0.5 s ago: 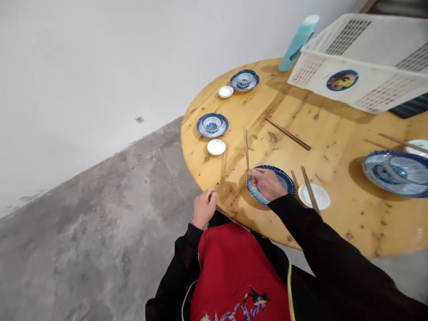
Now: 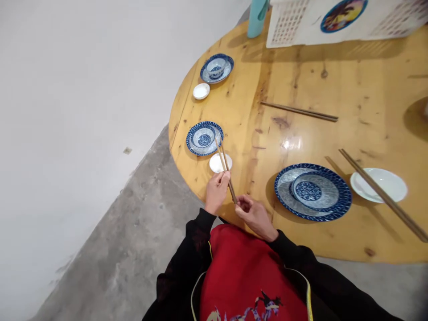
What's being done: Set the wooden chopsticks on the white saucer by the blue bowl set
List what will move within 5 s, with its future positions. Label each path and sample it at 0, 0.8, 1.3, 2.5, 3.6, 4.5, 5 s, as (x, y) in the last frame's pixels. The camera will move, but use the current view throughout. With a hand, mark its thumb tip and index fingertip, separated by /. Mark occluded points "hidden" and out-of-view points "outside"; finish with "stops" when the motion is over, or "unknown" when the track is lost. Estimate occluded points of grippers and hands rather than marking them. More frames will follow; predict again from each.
pair of wooden chopsticks: (227, 171) (232, 160) (223, 160) stops
right hand: (235, 206)/(237, 207) (215, 185)/(218, 187) (204, 174)/(205, 178) (212, 177)/(209, 179) (214, 175)/(213, 179) (220, 158)/(226, 163) (219, 158)/(225, 162)

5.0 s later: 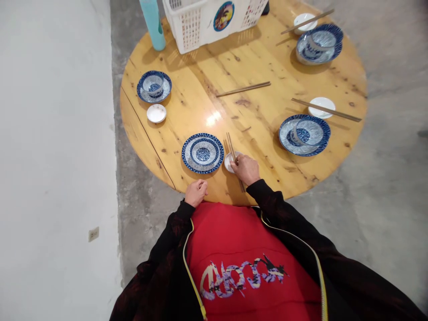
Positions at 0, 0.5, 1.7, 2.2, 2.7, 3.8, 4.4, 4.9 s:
pair of wooden chopsticks: (244, 89) (244, 89) (244, 89) (244, 89) (244, 89) (234, 100) (214, 106) (201, 109)
left hand: (206, 183)/(207, 188) (201, 183)/(203, 189) (191, 206)/(194, 207) (134, 195)/(138, 192) (123, 182)/(128, 178) (125, 143)/(128, 150) (116, 125)/(120, 129) (125, 106)/(131, 109)
right hand: (232, 162)/(237, 162) (235, 161)/(241, 161) (229, 198)/(225, 198) (156, 191)/(156, 193) (192, 130)/(193, 130) (213, 98)/(213, 102) (192, 98)/(193, 101) (178, 88)/(184, 88)

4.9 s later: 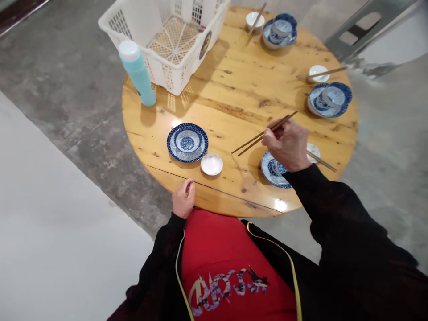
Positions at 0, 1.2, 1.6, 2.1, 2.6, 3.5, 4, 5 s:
pair of wooden chopsticks: (265, 134) (220, 167) (217, 168) (213, 165) stops
left hand: (194, 185)/(196, 183) (212, 188)/(212, 194) (207, 183)/(209, 190) (204, 182)/(204, 188) (206, 184)/(205, 189) (206, 188)/(202, 192) (206, 187)/(202, 193) (199, 183)/(203, 190)
right hand: (266, 132)/(263, 127) (221, 158)/(225, 162) (221, 156)/(226, 158) (216, 151)/(224, 151) (213, 150)/(220, 151) (214, 149)/(219, 151) (215, 149)/(219, 150) (224, 151)/(227, 155)

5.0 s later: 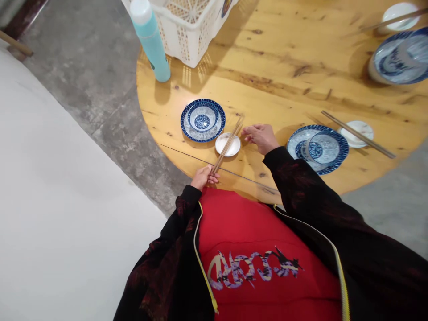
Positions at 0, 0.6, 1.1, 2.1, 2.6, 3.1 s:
left hand: (212, 164)/(216, 170) (211, 165)/(213, 169) (220, 168)/(215, 162) (220, 167)/(218, 162) (196, 169)/(196, 167) (196, 170)/(198, 171)
right hand: (242, 129)/(245, 133) (247, 133)/(247, 137) (242, 132)/(238, 129) (229, 142)/(225, 140) (241, 162)/(233, 160) (230, 174)/(222, 173)

